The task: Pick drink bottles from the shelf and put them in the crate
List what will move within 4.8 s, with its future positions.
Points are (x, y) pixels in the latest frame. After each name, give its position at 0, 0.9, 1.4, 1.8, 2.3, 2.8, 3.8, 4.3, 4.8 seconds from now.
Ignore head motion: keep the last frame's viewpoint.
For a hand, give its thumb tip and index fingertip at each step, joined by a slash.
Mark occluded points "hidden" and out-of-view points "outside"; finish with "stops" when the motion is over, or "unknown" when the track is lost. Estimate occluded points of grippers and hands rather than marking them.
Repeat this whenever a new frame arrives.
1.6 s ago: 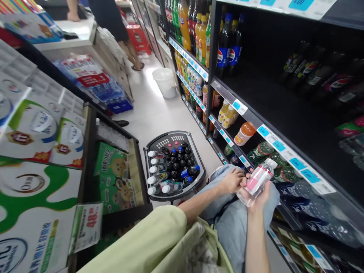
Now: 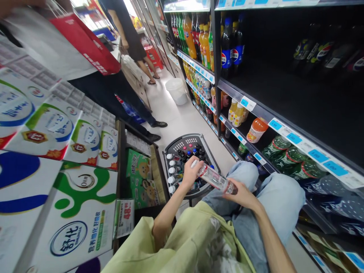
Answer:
clear bottle with pink label: (215, 179) (193, 155) (199, 156) (202, 155) (204, 155) (210, 151) stops
left hand: (203, 161)/(198, 165) (198, 152)/(195, 150) (201, 153)/(199, 152) (205, 155)/(203, 152) (207, 156)/(204, 152) (217, 182)/(220, 175) (262, 176)/(260, 168) (260, 171)/(260, 164) (261, 171)/(260, 163)
right hand: (223, 196)/(222, 182) (232, 184)/(230, 178) (232, 184)/(231, 180) (232, 183)/(230, 180) (232, 182)/(230, 178) (231, 179)/(229, 175) (334, 186)/(332, 184) outside outside

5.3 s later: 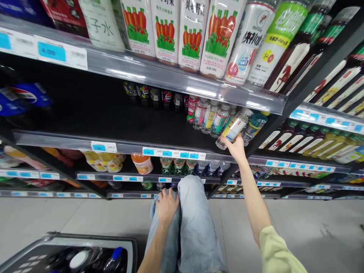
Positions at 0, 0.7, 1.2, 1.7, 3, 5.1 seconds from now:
clear bottle with yellow label: (234, 129) (200, 188) (204, 189) hidden (202, 194) hidden
right hand: (221, 137)/(229, 132) (206, 183)/(193, 189) (210, 183)/(200, 185) unknown

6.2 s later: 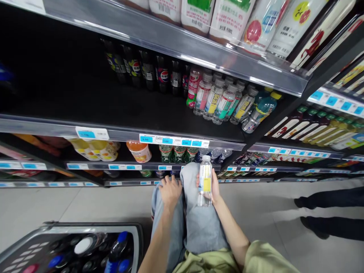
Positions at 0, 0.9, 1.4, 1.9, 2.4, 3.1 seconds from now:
clear bottle with yellow label: (205, 181) (206, 181) (206, 181) (204, 181) (202, 189) (186, 189)
right hand: (211, 166)/(200, 175) (211, 167)/(200, 174) (212, 168)/(201, 173) (210, 169)/(201, 174) (202, 180)/(203, 173) (192, 168)/(181, 175)

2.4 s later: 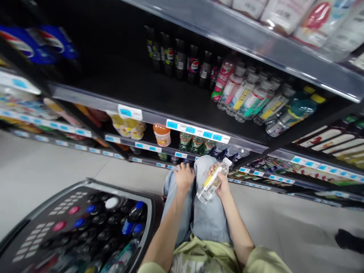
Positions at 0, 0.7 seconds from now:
clear bottle with yellow label: (214, 181) (199, 178)
right hand: (216, 173)/(217, 166) (208, 160)/(196, 163)

